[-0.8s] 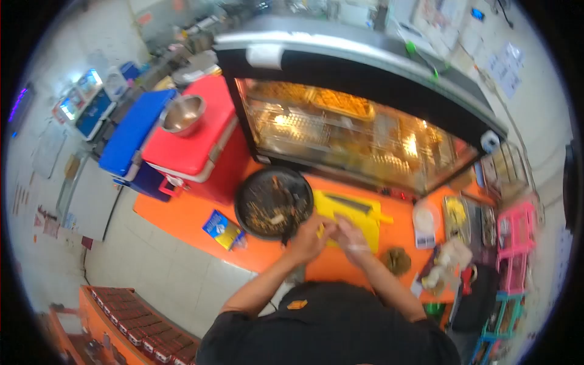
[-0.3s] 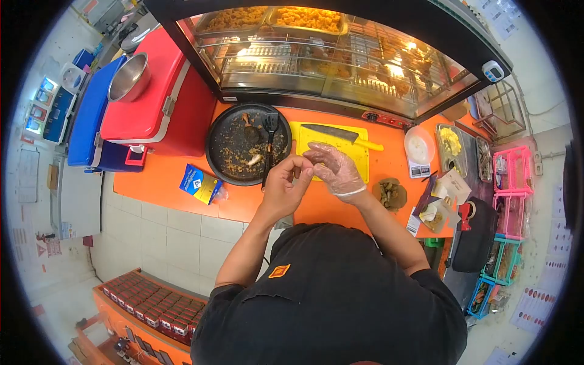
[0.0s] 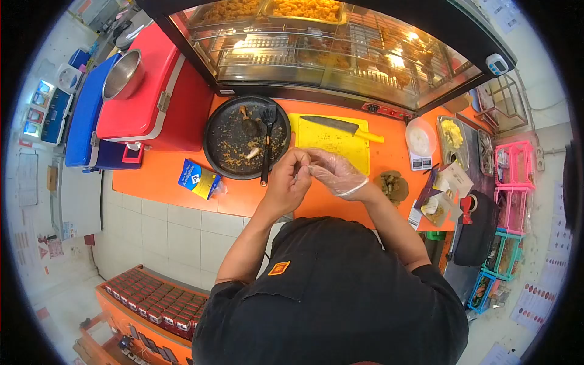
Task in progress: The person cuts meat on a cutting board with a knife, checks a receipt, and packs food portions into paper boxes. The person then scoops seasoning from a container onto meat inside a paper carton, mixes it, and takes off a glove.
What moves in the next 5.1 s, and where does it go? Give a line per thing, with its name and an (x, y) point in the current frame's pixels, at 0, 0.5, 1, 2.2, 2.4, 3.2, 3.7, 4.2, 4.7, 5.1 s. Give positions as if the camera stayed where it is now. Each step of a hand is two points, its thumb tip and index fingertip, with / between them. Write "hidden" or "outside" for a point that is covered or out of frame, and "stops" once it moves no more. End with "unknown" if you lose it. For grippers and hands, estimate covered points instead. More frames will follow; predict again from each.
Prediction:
clear plastic glove: (336, 173) (335, 182) (331, 179) (333, 173) (339, 168) (334, 168) stops
left hand: (306, 168)/(306, 166) (314, 172)/(315, 167) (301, 162)/(302, 159) (308, 167)/(308, 172) (301, 163)/(302, 165) (313, 172)/(315, 175) (311, 169)/(312, 173) (310, 169)/(311, 173) (308, 168)/(309, 172) (304, 167)/(305, 172)
right hand: (310, 167)/(300, 150) (316, 172)/(294, 170) (343, 160)/(313, 171) (350, 157)/(321, 158) (358, 154)/(330, 155) (353, 153)/(329, 151) (353, 151)/(328, 149) (351, 152)/(326, 151) (356, 146)/(331, 149) (354, 146)/(328, 148)

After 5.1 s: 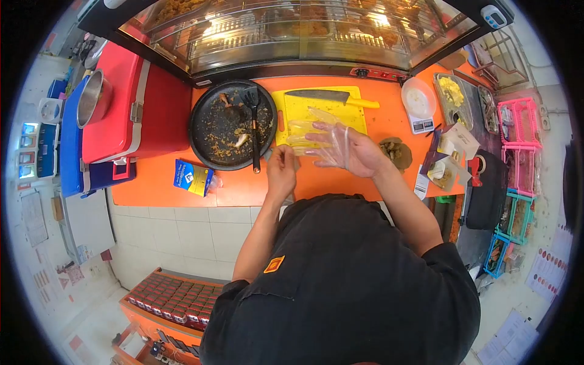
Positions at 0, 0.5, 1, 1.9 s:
clear plastic glove: (324, 141) (319, 137) (320, 133) (302, 115)
left hand: (293, 148)/(295, 154) (307, 152)/(311, 157) (288, 142)/(294, 142) (292, 125)/(293, 132)
right hand: (343, 120)/(315, 125) (341, 122)/(316, 121) (349, 114)/(321, 113) (359, 109)/(361, 99)

